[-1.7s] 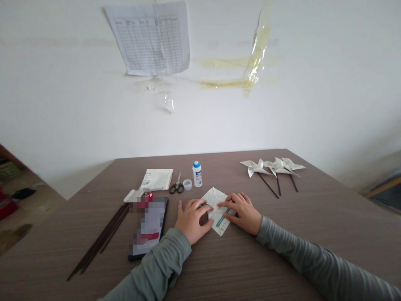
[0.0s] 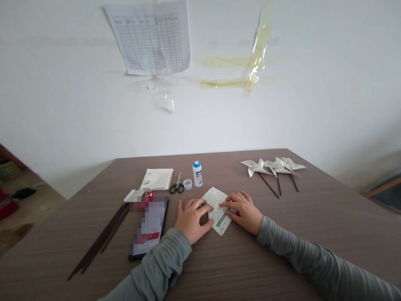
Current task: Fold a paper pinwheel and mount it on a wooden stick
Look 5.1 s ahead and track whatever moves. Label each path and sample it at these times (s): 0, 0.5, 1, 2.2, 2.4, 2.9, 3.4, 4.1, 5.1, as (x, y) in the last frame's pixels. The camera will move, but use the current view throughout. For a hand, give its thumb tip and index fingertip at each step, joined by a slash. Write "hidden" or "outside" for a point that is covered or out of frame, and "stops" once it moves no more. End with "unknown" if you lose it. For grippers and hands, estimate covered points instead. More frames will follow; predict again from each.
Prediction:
white glue bottle with blue top: (197, 174) (197, 174) (197, 174) (197, 174) (197, 174) (197, 174) (197, 174) (197, 175) (227, 178)
left hand: (210, 221)/(213, 211) (210, 222)/(214, 209) (210, 222)/(214, 210) (211, 222)/(213, 211) (211, 223)/(213, 209) (208, 221)/(210, 204) (201, 217)/(201, 203) (204, 220)/(200, 205) (205, 220)/(203, 204)
right hand: (225, 210)/(216, 207) (225, 209)/(217, 208) (226, 209)/(218, 208) (224, 208)/(217, 207) (224, 209)/(217, 208) (224, 204)/(219, 203) (212, 186)/(201, 180) (201, 182)/(188, 176) (233, 182)/(220, 180)

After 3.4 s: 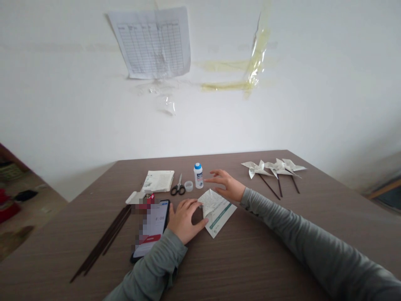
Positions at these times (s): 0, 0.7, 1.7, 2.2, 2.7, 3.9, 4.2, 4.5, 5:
white glue bottle with blue top: (199, 176) (198, 176) (228, 180) (233, 181) (222, 190) (217, 196) (217, 196) (220, 192) (233, 183)
left hand: (203, 218)/(202, 205) (205, 221)/(202, 207) (206, 221)/(205, 205) (205, 217)/(209, 212) (202, 218)/(208, 213) (204, 218)/(205, 208) stops
right hand: (214, 188)/(202, 181) (203, 184)/(190, 177) (234, 183)/(222, 182) (232, 182)/(226, 171) (212, 197)/(217, 197) (210, 204)/(216, 204) (210, 205)/(216, 203) (210, 200)/(218, 200) (221, 188)/(221, 186)

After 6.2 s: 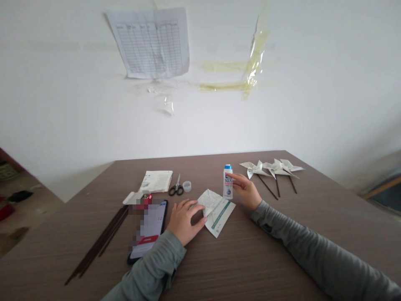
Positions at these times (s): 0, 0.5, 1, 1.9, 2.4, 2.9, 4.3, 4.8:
white paper square with green print: (214, 212) (214, 211) (214, 211) (206, 210) (204, 210) (206, 211) (213, 211) (213, 212)
white glue bottle with blue top: (228, 181) (227, 182) (228, 181) (205, 173) (195, 176) stops
left hand: (203, 219)/(205, 210) (203, 219)/(205, 210) (202, 218)/(205, 210) (190, 218)/(196, 207) (189, 218)/(195, 207) (194, 219)/(197, 208) (205, 224)/(206, 210) (205, 224)/(206, 211)
right hand: (227, 186)/(223, 175) (228, 185)/(228, 186) (223, 187)/(230, 179) (201, 180)/(203, 174) (193, 182)/(192, 176) (206, 187)/(204, 177) (215, 232)/(215, 217) (220, 220)/(214, 217)

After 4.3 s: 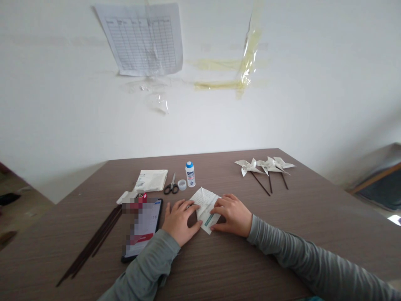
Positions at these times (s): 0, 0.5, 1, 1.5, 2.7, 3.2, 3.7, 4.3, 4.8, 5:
right hand: (209, 229)/(208, 214) (214, 217)/(208, 215) (213, 212)/(212, 217) (211, 207)/(208, 208) (213, 211)/(209, 214) stops

